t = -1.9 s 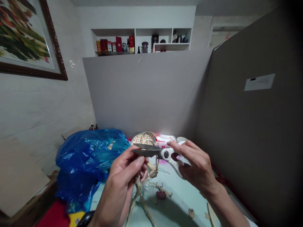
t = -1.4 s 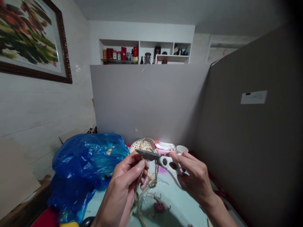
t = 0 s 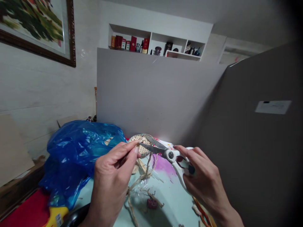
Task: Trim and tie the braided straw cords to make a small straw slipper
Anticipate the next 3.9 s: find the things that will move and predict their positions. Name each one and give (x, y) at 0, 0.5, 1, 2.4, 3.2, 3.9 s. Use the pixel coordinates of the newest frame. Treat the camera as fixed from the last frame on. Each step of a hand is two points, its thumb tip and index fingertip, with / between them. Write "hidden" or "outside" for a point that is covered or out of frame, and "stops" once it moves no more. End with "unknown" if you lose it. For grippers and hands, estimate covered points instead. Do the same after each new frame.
white-handled scissors: (171, 155) (178, 152) (175, 149) (174, 169) (173, 175) (178, 153)
braided straw cord: (143, 175) (149, 174) (164, 183) (154, 181) (155, 184) (156, 181)
left hand: (139, 149)/(142, 140) (144, 149)/(146, 148) (162, 166)/(167, 172) (150, 157)/(151, 156) (154, 158)/(151, 159) (151, 154)/(149, 160)
right hand: (191, 172)/(174, 150) (187, 166)/(177, 150) (160, 172)/(163, 153) (178, 200)/(169, 177) (174, 200)/(168, 186) (170, 170)/(168, 162)

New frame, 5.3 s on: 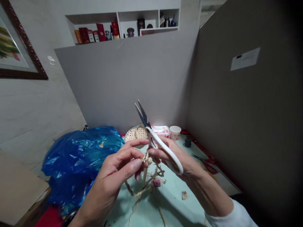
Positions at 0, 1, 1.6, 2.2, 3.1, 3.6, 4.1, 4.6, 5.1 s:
white-handled scissors: (152, 134) (149, 146) (150, 146) (157, 132) (172, 123) (170, 125) (168, 127) (158, 131) (151, 146)
braided straw cord: (150, 170) (125, 170) (128, 169) (137, 167) (156, 161) (159, 162) (151, 162) (149, 165) (129, 168)
left hand: (143, 157)/(147, 171) (116, 146)/(120, 141) (117, 143)/(123, 143) (121, 147)/(127, 153) (135, 150)/(136, 151) (137, 148)/(137, 153) (138, 155)/(136, 156) (139, 152)/(145, 156) (120, 144)/(122, 143)
right hand: (148, 152)/(147, 145) (159, 156)/(148, 142) (166, 151)/(150, 143) (149, 148)/(153, 140) (160, 142)/(163, 128) (157, 142)/(162, 133) (156, 148)/(160, 133) (154, 150)/(155, 133) (172, 158)/(151, 139)

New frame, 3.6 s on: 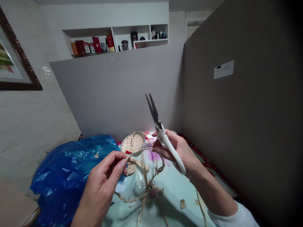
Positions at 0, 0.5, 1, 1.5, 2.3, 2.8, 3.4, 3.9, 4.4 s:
white-handled scissors: (161, 132) (159, 135) (151, 139) (145, 154) (148, 152) (146, 152) (142, 152) (170, 125) (163, 128)
braided straw cord: (151, 170) (144, 172) (142, 174) (122, 179) (118, 186) (119, 185) (128, 179) (143, 176) (149, 179)
left hand: (130, 158)/(131, 163) (131, 165)/(129, 166) (132, 162)/(138, 166) (113, 155)/(115, 153) (115, 158)/(115, 157) (117, 156)/(117, 156) (115, 156)/(116, 151) (129, 160)/(131, 168) (137, 165)/(142, 168)
right hand: (149, 151)/(155, 141) (149, 156)/(153, 141) (147, 158)/(148, 141) (166, 165)/(145, 147) (171, 152)/(149, 141) (168, 154)/(148, 146) (134, 172)/(139, 157) (160, 144)/(161, 133) (156, 146)/(160, 140)

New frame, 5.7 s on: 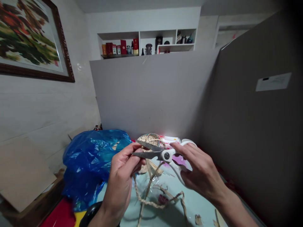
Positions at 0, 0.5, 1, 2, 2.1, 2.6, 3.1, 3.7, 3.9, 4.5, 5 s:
white-handled scissors: (167, 156) (171, 153) (171, 153) (206, 132) (203, 131) (168, 146) (169, 154) (171, 154) (171, 155) (182, 139) (185, 136)
braided straw cord: (143, 189) (145, 190) (145, 192) (158, 175) (161, 175) (160, 171) (140, 191) (142, 192) (140, 193) (151, 166) (160, 166)
left hand: (146, 150)/(148, 147) (148, 151)/(153, 152) (149, 150)/(151, 151) (161, 159)/(163, 163) (167, 164)/(167, 170) (162, 160)/(166, 167) (144, 149)/(146, 150) (145, 150)/(150, 154) (144, 151)/(148, 154) (149, 150)/(155, 156) (161, 158)/(172, 168)
right hand: (187, 165)/(171, 147) (187, 159)/(174, 142) (187, 158)/(174, 145) (191, 144)/(192, 136) (189, 142)/(190, 136) (168, 157)/(166, 147) (189, 167)/(172, 145) (188, 158)/(175, 142) (187, 157)/(175, 143) (174, 152)/(176, 139) (188, 153)/(182, 142)

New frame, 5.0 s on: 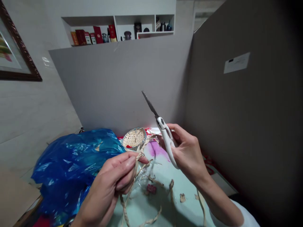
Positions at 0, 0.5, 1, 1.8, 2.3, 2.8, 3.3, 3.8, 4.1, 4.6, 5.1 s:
white-handled scissors: (162, 125) (156, 131) (153, 135) (155, 146) (154, 147) (152, 147) (152, 145) (157, 140) (154, 147) stops
braided straw cord: (138, 161) (133, 173) (120, 178) (98, 191) (104, 200) (110, 205) (112, 203) (108, 191) (109, 187) (112, 187) (113, 186)
left hand: (137, 153)/(149, 161) (141, 161)/(148, 165) (131, 156)/(134, 162) (110, 147)/(109, 162) (110, 149)/(119, 162) (115, 151)/(124, 151) (118, 148)/(125, 149) (110, 144)/(119, 147) (112, 145)/(119, 149) (113, 147)/(119, 150) (115, 148)/(119, 150)
right hand: (167, 142)/(160, 132) (159, 143)/(154, 137) (163, 147)/(153, 137) (172, 146)/(153, 134) (171, 150)/(152, 136) (171, 150)/(152, 137) (167, 149)/(152, 141) (174, 148)/(156, 133) (170, 147)/(153, 134) (169, 145)/(153, 134) (170, 147)/(153, 136)

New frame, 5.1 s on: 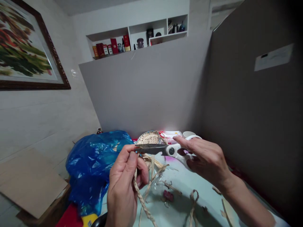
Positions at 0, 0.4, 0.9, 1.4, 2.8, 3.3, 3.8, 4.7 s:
white-handled scissors: (172, 151) (181, 132) (174, 139) (164, 151) (189, 128) (223, 113) (230, 111) (199, 124)
braided straw cord: (136, 185) (141, 188) (151, 171) (134, 196) (161, 161) (172, 161) (175, 162) (174, 172)
left hand: (137, 149)/(140, 152) (145, 149)/(148, 154) (149, 152)/(151, 154) (134, 149)/(135, 146) (162, 161)/(162, 159) (167, 164)/(167, 171) (171, 170)/(169, 172) (178, 174)/(178, 190)
right hand: (190, 152)/(172, 140) (180, 145)/(177, 135) (178, 154)/(174, 143) (186, 159)/(166, 140) (175, 138)/(174, 132) (200, 131)/(200, 121) (204, 127)/(207, 120) (185, 135)/(187, 130)

